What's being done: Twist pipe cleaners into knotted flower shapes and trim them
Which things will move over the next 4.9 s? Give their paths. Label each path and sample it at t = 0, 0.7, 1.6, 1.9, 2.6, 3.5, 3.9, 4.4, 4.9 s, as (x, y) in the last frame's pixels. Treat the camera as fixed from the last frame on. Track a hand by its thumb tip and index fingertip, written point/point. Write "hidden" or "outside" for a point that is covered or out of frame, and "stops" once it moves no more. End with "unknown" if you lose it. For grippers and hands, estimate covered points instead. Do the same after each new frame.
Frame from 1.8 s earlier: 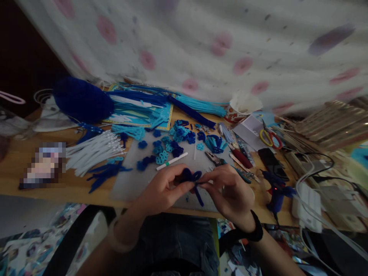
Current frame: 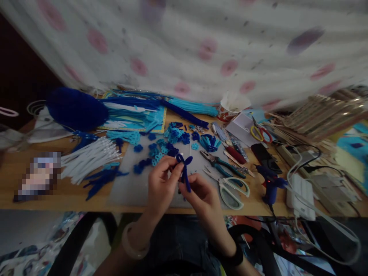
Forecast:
dark blue pipe cleaner flower knot: (185, 166) (185, 172) (191, 176) (195, 177) (190, 171) (197, 172) (198, 170) (195, 166) (196, 170)
left hand: (182, 163)/(182, 169) (185, 169)/(184, 171) (194, 173)/(187, 176) (199, 174)/(195, 178) (194, 168)/(190, 173) (200, 169)/(197, 175) (200, 170)/(198, 175) (196, 165)/(196, 168) (197, 168)/(196, 172)
right hand: (177, 186)/(180, 187) (188, 181)/(196, 180) (196, 186)/(186, 183) (202, 179)/(202, 180) (196, 178)/(195, 179) (213, 172)/(207, 187) (202, 167)/(205, 170) (206, 166)/(203, 158) (212, 170)/(200, 173)

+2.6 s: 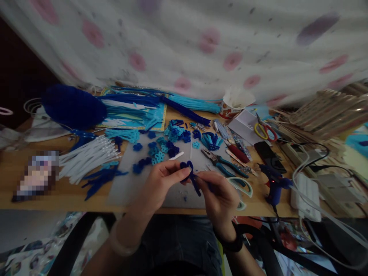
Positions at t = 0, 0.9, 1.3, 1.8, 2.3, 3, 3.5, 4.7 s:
dark blue pipe cleaner flower knot: (190, 172) (198, 173) (199, 171) (196, 166) (197, 171) (202, 172) (203, 176) (203, 175)
left hand: (195, 169)/(190, 174) (201, 171)/(198, 176) (202, 171)/(200, 176) (198, 166)/(197, 169) (198, 169)/(197, 173) (205, 171)/(200, 180) (208, 174)/(200, 186) (214, 183)/(209, 184)
right hand: (198, 179)/(196, 180) (215, 174)/(208, 188) (204, 168)/(207, 171) (207, 167)/(205, 158) (214, 171)/(201, 174) (214, 171)/(213, 169) (215, 176)/(215, 177) (228, 185)/(206, 182)

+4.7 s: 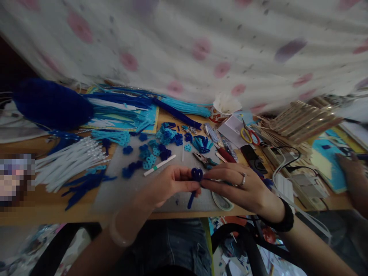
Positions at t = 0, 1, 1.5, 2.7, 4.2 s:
dark blue pipe cleaner flower knot: (196, 179) (196, 175) (189, 179) (194, 178) (195, 169)
left hand: (206, 186)/(201, 188) (190, 175)/(198, 178) (193, 183)/(193, 183) (194, 174)/(195, 176) (193, 166)/(194, 164)
right hand: (219, 188)/(198, 186) (193, 176)/(203, 180) (203, 192)/(196, 184) (198, 172)/(205, 189) (192, 178)/(194, 176)

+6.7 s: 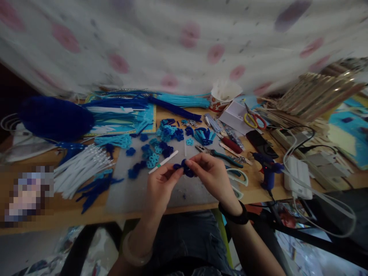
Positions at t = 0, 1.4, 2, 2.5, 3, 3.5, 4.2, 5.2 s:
dark blue pipe cleaner flower knot: (186, 168) (185, 171) (183, 172) (177, 173) (175, 171) (175, 168) (181, 173) (185, 173)
left hand: (185, 168)/(183, 167) (187, 170)/(179, 173) (185, 172)/(186, 174) (181, 174)/(181, 173) (175, 172)/(178, 173) (176, 169)/(175, 171) (181, 173)/(184, 177) (187, 171)/(187, 178)
right hand: (184, 160)/(187, 167) (195, 175)/(205, 178) (192, 176)/(199, 176) (190, 179)/(184, 178) (182, 169)/(184, 178) (181, 173)/(182, 170) (191, 174)/(190, 179) (193, 166)/(212, 171)

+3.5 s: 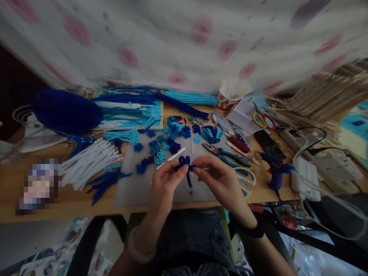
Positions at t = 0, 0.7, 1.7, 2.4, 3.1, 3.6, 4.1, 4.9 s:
dark blue pipe cleaner flower knot: (186, 165) (192, 170) (197, 170) (193, 165) (198, 163) (205, 165) (201, 161) (199, 164)
left hand: (187, 165)/(186, 168) (192, 170)/(194, 174) (200, 168)/(199, 175) (196, 167)/(195, 165) (197, 158)/(196, 164) (202, 159)/(203, 164) (200, 156)/(202, 157) (199, 162)/(199, 166)
right hand: (193, 169)/(193, 167) (202, 171)/(203, 176) (206, 163)/(225, 169) (202, 161)/(217, 161) (198, 165)/(201, 175) (209, 157)/(208, 174) (204, 159)/(200, 164) (202, 164)/(200, 168)

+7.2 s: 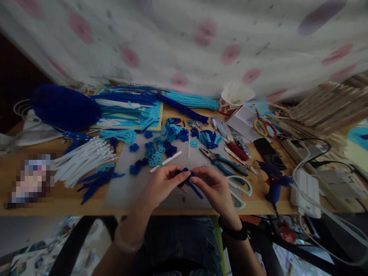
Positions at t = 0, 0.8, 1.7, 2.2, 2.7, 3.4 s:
dark blue pipe cleaner flower knot: (187, 178) (188, 184) (182, 162) (172, 159) (167, 164) (166, 166)
left hand: (191, 173)/(189, 176) (195, 186)/(191, 189) (158, 152)/(160, 151) unknown
right hand: (191, 177)/(190, 174) (195, 184)/(195, 186) (181, 172)/(180, 176) (171, 170)/(173, 175) (167, 175)/(169, 180) (167, 176)/(168, 181)

